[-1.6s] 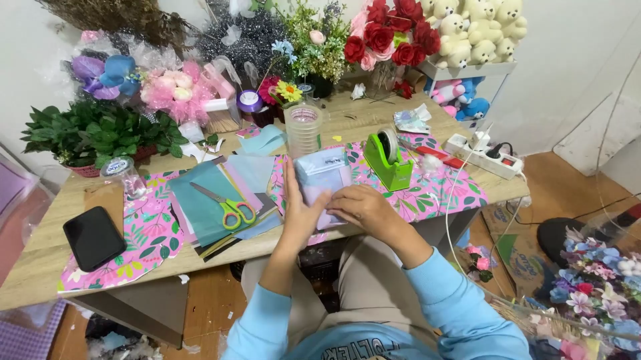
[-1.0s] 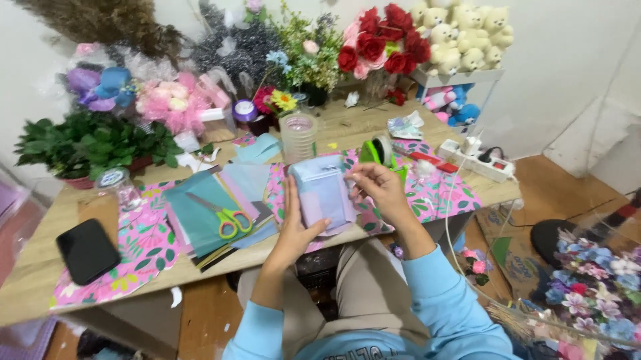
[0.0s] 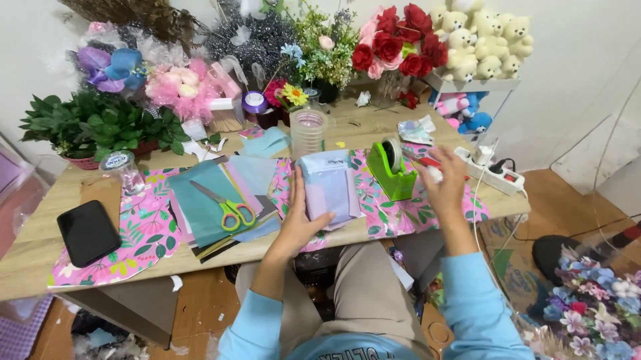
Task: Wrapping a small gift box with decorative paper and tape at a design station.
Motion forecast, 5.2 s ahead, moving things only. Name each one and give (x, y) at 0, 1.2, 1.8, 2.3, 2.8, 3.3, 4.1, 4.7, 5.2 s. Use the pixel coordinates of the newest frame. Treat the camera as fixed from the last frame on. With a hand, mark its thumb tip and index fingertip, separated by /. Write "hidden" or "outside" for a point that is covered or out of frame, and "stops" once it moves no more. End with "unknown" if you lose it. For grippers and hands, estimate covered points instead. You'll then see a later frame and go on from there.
left hand: (335, 214)/(296, 163) (335, 225)/(296, 164) (333, 223)/(295, 165) (334, 221)/(296, 163) (331, 223)/(294, 163) (329, 219)/(293, 163) (319, 213)/(316, 202) (314, 208)/(314, 209) (314, 210)/(314, 209)
right hand: (416, 168)/(428, 151) (325, 207)/(325, 197) (327, 196)/(326, 194) (325, 198)/(326, 197) (369, 155)/(366, 155) (432, 168)/(434, 167) (323, 209)/(324, 180) (319, 201)/(321, 183) (323, 198)/(323, 190)

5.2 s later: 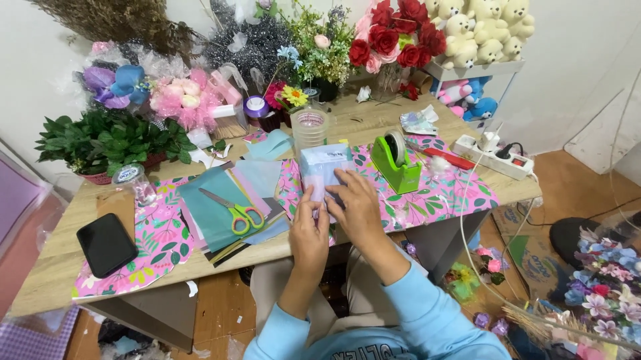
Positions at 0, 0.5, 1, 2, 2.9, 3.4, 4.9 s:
left hand: (320, 210)/(320, 208) (323, 207)/(322, 207) (322, 207)/(321, 207) (322, 204)/(322, 205) (329, 197)/(323, 196) (321, 195)/(319, 192) (330, 200)/(316, 179)
right hand: (328, 197)/(328, 189) (330, 192)/(330, 193) (333, 184)/(334, 186) (455, 162)/(455, 163) (368, 170)/(370, 155) (328, 184)/(325, 181) (425, 150)/(424, 147)

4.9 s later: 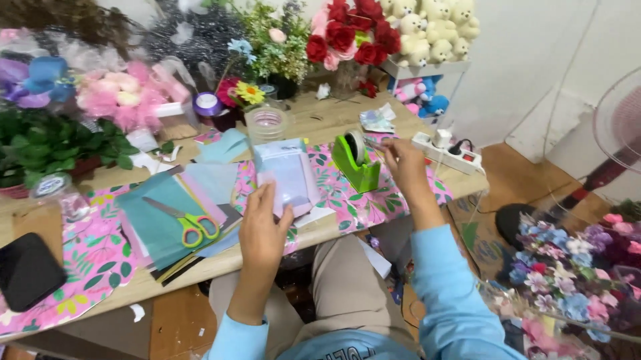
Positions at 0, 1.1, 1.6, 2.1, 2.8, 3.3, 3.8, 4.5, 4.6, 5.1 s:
small box wrapped in blue, lilac and red paper: (285, 176) (284, 181) (284, 181) (284, 181) (272, 182) (298, 197) (293, 199) (285, 202) stops
left hand: (287, 205)/(272, 184) (289, 212)/(273, 188) (289, 214)/(272, 189) (289, 214)/(272, 189) (237, 199)/(237, 178) (266, 213)/(263, 203) (276, 211)/(257, 200) (279, 194)/(247, 187) (276, 192)/(235, 185) (274, 203)/(247, 188)
right hand: (382, 148)/(381, 146) (408, 158)/(405, 154) (399, 167)/(395, 167) (391, 165)/(407, 143) (289, 215)/(302, 163) (298, 228)/(306, 185) (324, 206)/(334, 167) (291, 235)/(328, 176) (293, 230)/(331, 176) (306, 222)/(316, 183)

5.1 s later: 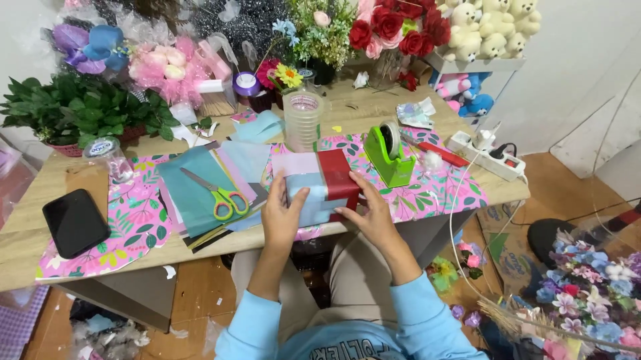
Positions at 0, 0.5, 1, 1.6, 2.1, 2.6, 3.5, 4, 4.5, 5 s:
left hand: (307, 187)/(282, 170) (318, 193)/(292, 175) (328, 199)/(290, 180) (333, 193)/(298, 184) (337, 211)/(303, 192) (336, 218)/(303, 198) (337, 220)/(302, 197) (353, 203)/(343, 209) (336, 204)/(333, 214) (330, 196)/(323, 204)
right hand: (335, 210)/(349, 172) (341, 202)/(360, 164) (334, 215)/(354, 176) (345, 188)/(344, 186) (358, 194)/(358, 193) (344, 202)/(344, 199) (335, 191)/(339, 184) (349, 181)/(348, 184) (387, 161)/(384, 163) (426, 169)/(425, 165)

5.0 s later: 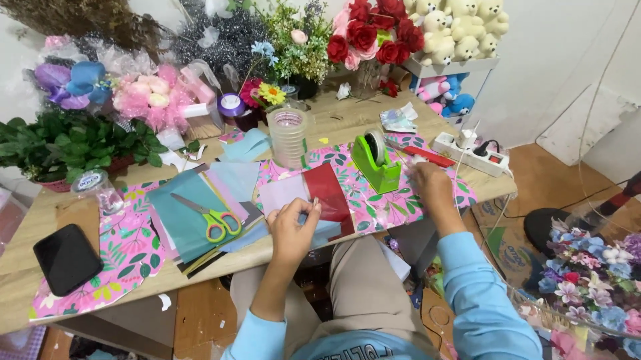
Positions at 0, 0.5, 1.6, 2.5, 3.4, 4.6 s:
small box wrapped in blue, lilac and red paper: (306, 203) (306, 203) (306, 195) (285, 197) (313, 196) (310, 202)
left hand: (319, 209)/(314, 217) (321, 205)/(316, 213) (288, 202)/(295, 204) (263, 216)/(272, 219) (290, 210)/(296, 211) (262, 209)/(269, 204)
right hand: (413, 172)/(412, 169) (413, 167)/(414, 159) (328, 194)/(334, 186) (307, 205)/(309, 197) (343, 201)/(341, 199) (414, 176)/(417, 157)

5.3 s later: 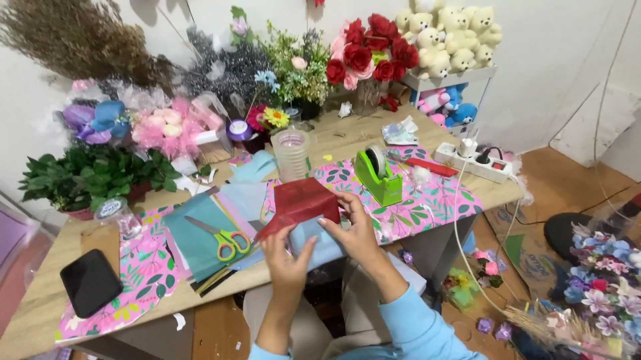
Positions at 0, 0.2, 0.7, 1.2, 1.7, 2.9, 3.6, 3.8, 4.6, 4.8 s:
left hand: (314, 240)/(296, 226) (313, 235)/(304, 215) (313, 232)/(313, 213) (319, 233)/(318, 215) (321, 232)/(320, 213) (315, 221)/(308, 200) (314, 230)/(308, 208) (324, 231)/(319, 219) (325, 232)/(319, 227) (324, 232)/(319, 229)
right hand: (320, 220)/(331, 194) (317, 227)/(330, 190) (321, 233)/(337, 188) (329, 226)/(339, 203) (332, 224)/(344, 198) (322, 208)/(320, 207) (330, 214)/(328, 211) (327, 219)/(324, 212) (326, 223)/(326, 224) (331, 222)/(328, 224)

